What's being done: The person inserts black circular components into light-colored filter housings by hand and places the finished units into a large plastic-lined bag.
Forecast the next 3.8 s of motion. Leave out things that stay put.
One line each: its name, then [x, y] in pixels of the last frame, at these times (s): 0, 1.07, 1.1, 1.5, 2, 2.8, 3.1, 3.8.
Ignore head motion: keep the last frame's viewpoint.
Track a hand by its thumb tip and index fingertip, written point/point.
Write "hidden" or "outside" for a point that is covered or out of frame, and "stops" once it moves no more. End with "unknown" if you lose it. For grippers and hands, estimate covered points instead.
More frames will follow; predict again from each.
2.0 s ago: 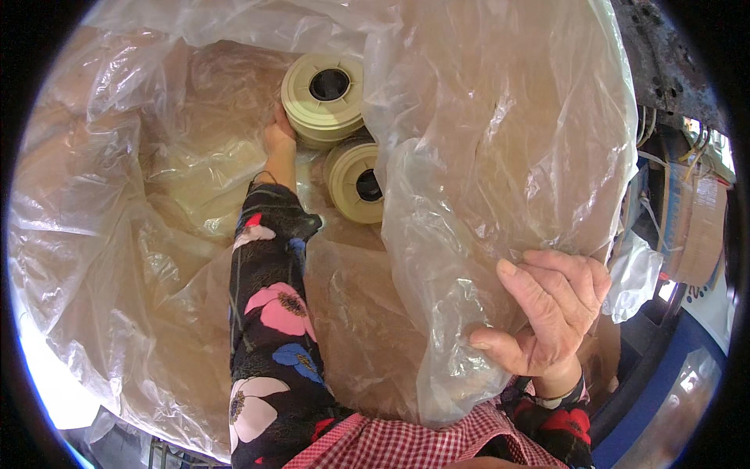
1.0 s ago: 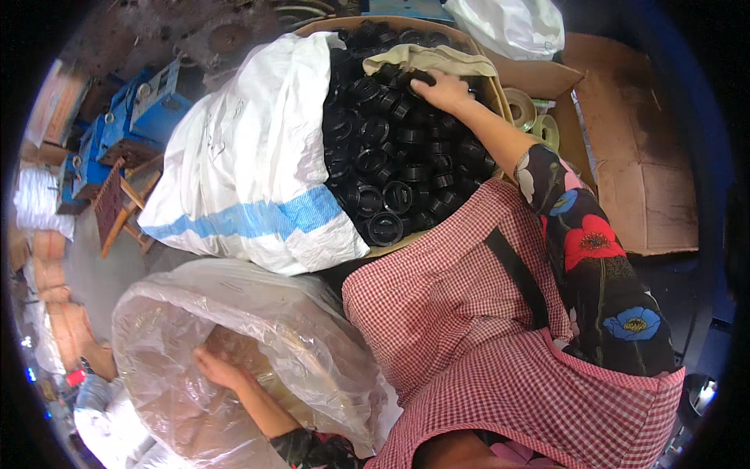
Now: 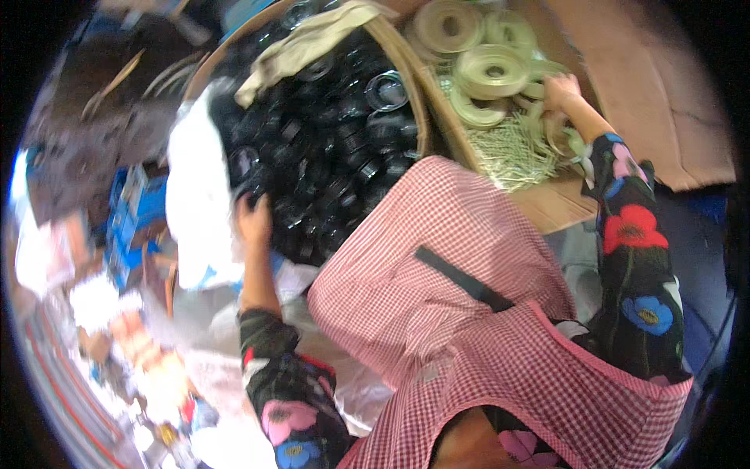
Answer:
beige filter housing: [541, 80] [447, 289] [447, 301] [428, 356] [274, 256] [322, 227] stops
beige filter housing: [565, 135] [565, 135] [565, 135] [565, 135] [565, 135] [507, 149] [450, 145] [443, 273]
black threaded cap: [248, 197] [326, 242] [330, 245] [418, 292] [271, 218] hidden hidden hidden
black threaded cap: hidden hidden hidden hidden hidden [328, 147] [407, 175] [464, 254]
left hand: [262, 199]/[241, 198] [405, 276]/[391, 258] [405, 278]/[383, 253] [392, 304]/[372, 256] [286, 249]/[267, 225] [344, 155]/[332, 151] [429, 186]/[412, 169] [391, 242]/[401, 202]
right hand: [548, 104]/[543, 79] [430, 235]/[394, 190] [429, 248]/[397, 199] [433, 331]/[424, 344] [453, 131]/[449, 130] [499, 147]/[511, 145] [491, 195]/[476, 130] [488, 312]/[487, 314]

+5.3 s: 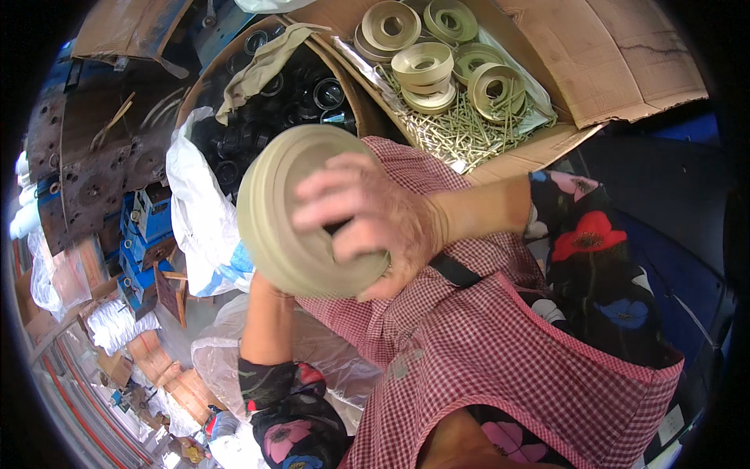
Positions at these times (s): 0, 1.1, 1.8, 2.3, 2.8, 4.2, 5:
beige filter housing: [314, 213] [273, 201] [274, 206] [265, 199] stops
beige filter housing: [496, 91] [496, 91] [499, 140] [429, 85] [295, 191] [272, 202] [263, 211]
beige filter housing: [476, 63] [476, 63] [476, 63] [476, 63] [476, 63] [492, 76] [410, 131]
black threaded cap: [336, 220] [269, 200] [271, 205] [272, 208] hidden hidden hidden
black threaded cap: hidden hidden hidden [320, 133] hidden hidden [263, 223]
left hand: [311, 206]/[316, 181] [279, 195]/[255, 191] [278, 201]/[259, 198] [328, 150]/[321, 140] [313, 209]/[293, 181] [282, 158]/[275, 150] [325, 106]/[321, 116]
right hand: [360, 281]/[349, 252] [435, 51]/[449, 44] [494, 156]/[502, 135] [451, 121]/[452, 83] [365, 243]/[326, 185] [490, 82]/[493, 77] [432, 108]/[422, 102]

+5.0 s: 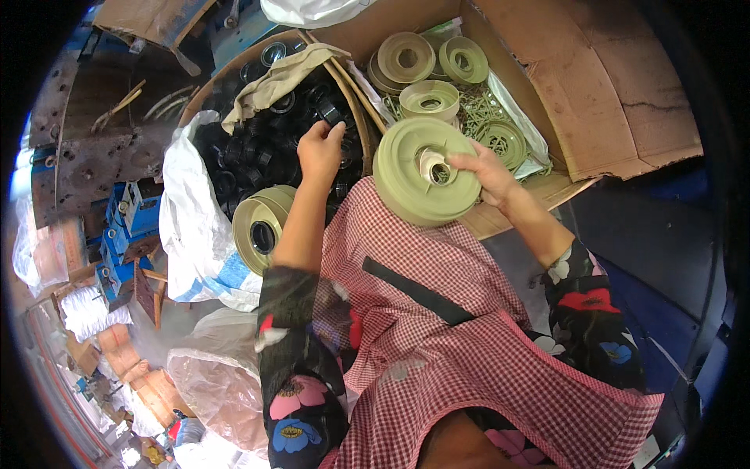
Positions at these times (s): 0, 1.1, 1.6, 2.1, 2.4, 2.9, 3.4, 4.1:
beige filter housing: [428, 171] [336, 270] [274, 223] [252, 241] stops
beige filter housing: [499, 144] [499, 144] [499, 144] [499, 144] [493, 133] [464, 122] [342, 242] [200, 423]
black threaded cap: [329, 114] [356, 259] [291, 210] [249, 242] stops
black threaded cap: hidden hidden hidden hidden [330, 176] [337, 163] [383, 189] [325, 272]
left hand: [341, 129]/[335, 139] [304, 243]/[316, 220] [271, 248]/[261, 220] [253, 232]/[240, 234] [331, 180]/[314, 173] [334, 162]/[329, 153] [403, 205]/[357, 156] [286, 282]/[312, 215]
right hand: [449, 150]/[437, 141] [377, 287]/[378, 298] [369, 186]/[373, 199] [505, 171]/[505, 169] [501, 133]/[500, 126] [496, 101]/[468, 105] [402, 185]/[392, 156] [348, 286]/[320, 308]

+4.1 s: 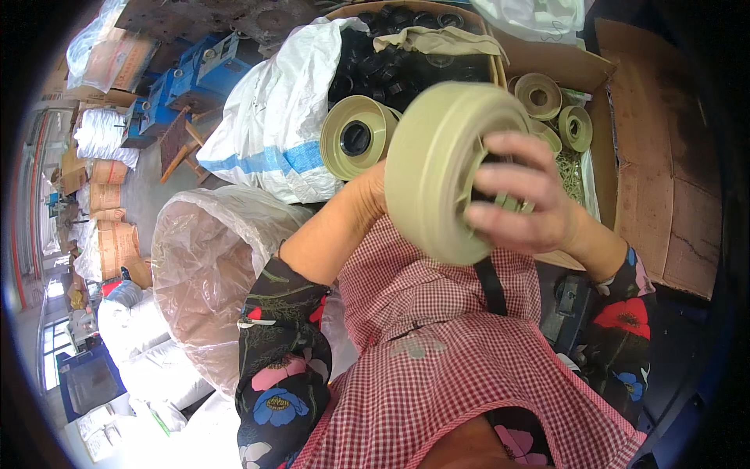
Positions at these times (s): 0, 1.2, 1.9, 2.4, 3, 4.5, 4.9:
beige filter housing: hidden hidden [406, 147] [399, 127] [439, 162] [343, 151] [188, 246]
beige filter housing: [394, 136] [394, 136] [394, 136] [377, 135] [410, 175] [266, 223] [264, 257]
beige filter housing: [379, 136] [379, 136] [379, 136] [355, 146] [386, 182] [279, 200] [276, 251]
beige filter housing: [357, 138] [357, 138] [357, 138] [334, 155] [363, 195] [254, 221] [271, 259]
beige filter housing: [457, 172] [464, 157] [340, 129] [315, 159] [339, 215] [211, 273] [253, 277]
black threaded cap: [492, 178] [441, 145] [334, 128] hidden hidden hidden hidden
left hand: [467, 162]/[494, 138] [457, 160]/[434, 121] [352, 138]/[326, 119] [332, 146]/[328, 143] [354, 188]/[357, 179] [221, 212]/[264, 167] [176, 275]/[183, 248]
right hand: [490, 204]/[487, 197] [472, 122]/[445, 134] [398, 114]/[403, 131] [384, 140]/[388, 109] [423, 201]/[442, 150] [338, 266]/[267, 204] [207, 318]/[171, 312]

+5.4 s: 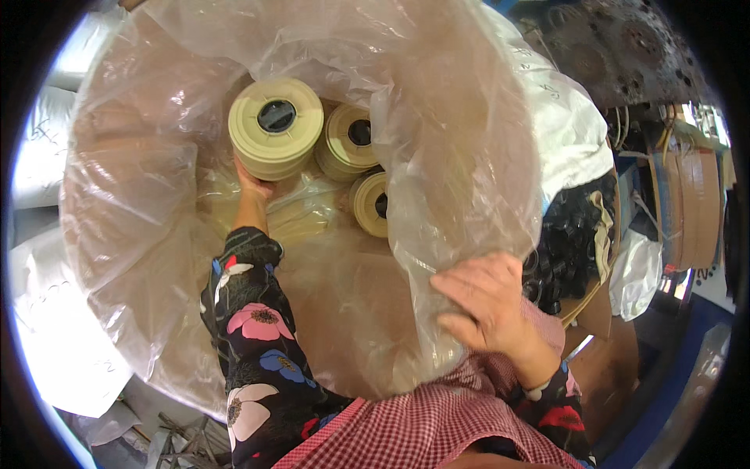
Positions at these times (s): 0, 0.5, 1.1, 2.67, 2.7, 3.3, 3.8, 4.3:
beige filter housing: [275, 118] [300, 91] [275, 106] hidden hidden hidden hidden hidden
beige filter housing: [275, 154] [300, 119] hidden hidden hidden hidden hidden hidden
beige filter housing: [274, 164] [299, 127] hidden hidden hidden hidden hidden hidden
beige filter housing: [273, 171] [298, 131] hidden hidden hidden hidden hidden hidden
beige filter housing: [272, 177] [298, 136] hidden hidden hidden hidden hidden hidden
beige filter housing: hidden hidden hidden [540, 318] [539, 316] [561, 317] [562, 284] [562, 284]
black threaded cap: [277, 116] [301, 90] [275, 103] hidden hidden hidden hidden hidden
black threaded cap: hidden hidden hidden hidden hidden [512, 226] [538, 233] [544, 233]
left hand: [234, 141]/[260, 131] [263, 121]/[281, 117] [284, 160]/[295, 169] [555, 292]/[546, 266] [552, 290]/[547, 266] [515, 239]/[512, 217] [537, 248]/[532, 216] [547, 251]/[542, 219]
right hand: [442, 323]/[447, 281] [420, 327]/[414, 269] [437, 344]/[449, 287] [541, 313]/[543, 311] [539, 311]/[543, 309] [565, 335]/[566, 330] [550, 378]/[559, 364] [552, 394]/[561, 378]

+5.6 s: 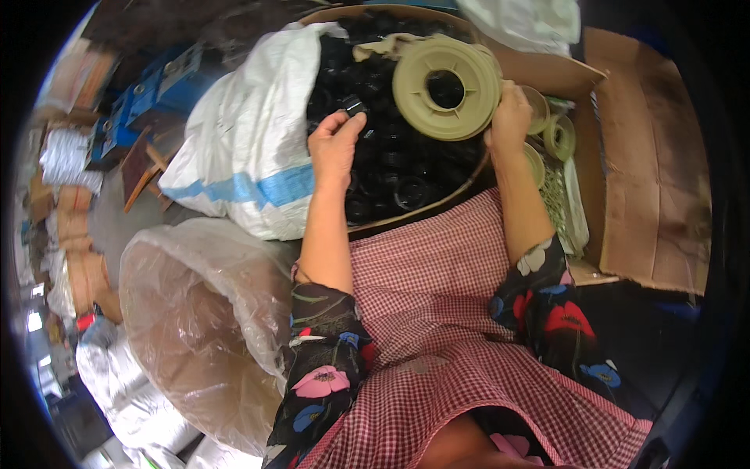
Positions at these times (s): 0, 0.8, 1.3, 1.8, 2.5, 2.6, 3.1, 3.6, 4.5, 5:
beige filter housing: [446, 88] [390, 123] [393, 132] [406, 138] [362, 130] [351, 152] [357, 154] stops
beige filter housing: [531, 166] [531, 166] [531, 166] [531, 166] [531, 166] [531, 166] [542, 165] [517, 121] [444, 153] [439, 181]
black threaded cap: [353, 108] [421, 118] [416, 122] [427, 138] [355, 146] [349, 147] [357, 155] stops
black threaded cap: hidden hidden hidden hidden hidden [405, 195] [409, 189] [432, 132] [443, 153] [436, 191]
left hand: [358, 116]/[355, 120] [370, 126]/[361, 110] [349, 128]/[367, 126] [374, 128]/[370, 104] [346, 133]/[335, 122] [353, 151]/[330, 130] [420, 194]/[397, 190] [422, 150]/[419, 148] [423, 149]/[430, 139] [416, 153]/[425, 149]
right hand: [494, 78]/[481, 77] [402, 132]/[389, 100] [412, 138]/[402, 142] [392, 142]/[384, 123] [482, 81]/[480, 93] [515, 97]/[520, 97] [524, 178]/[537, 160] [497, 171]/[497, 133] [455, 210]/[441, 155] [465, 235]/[456, 225]

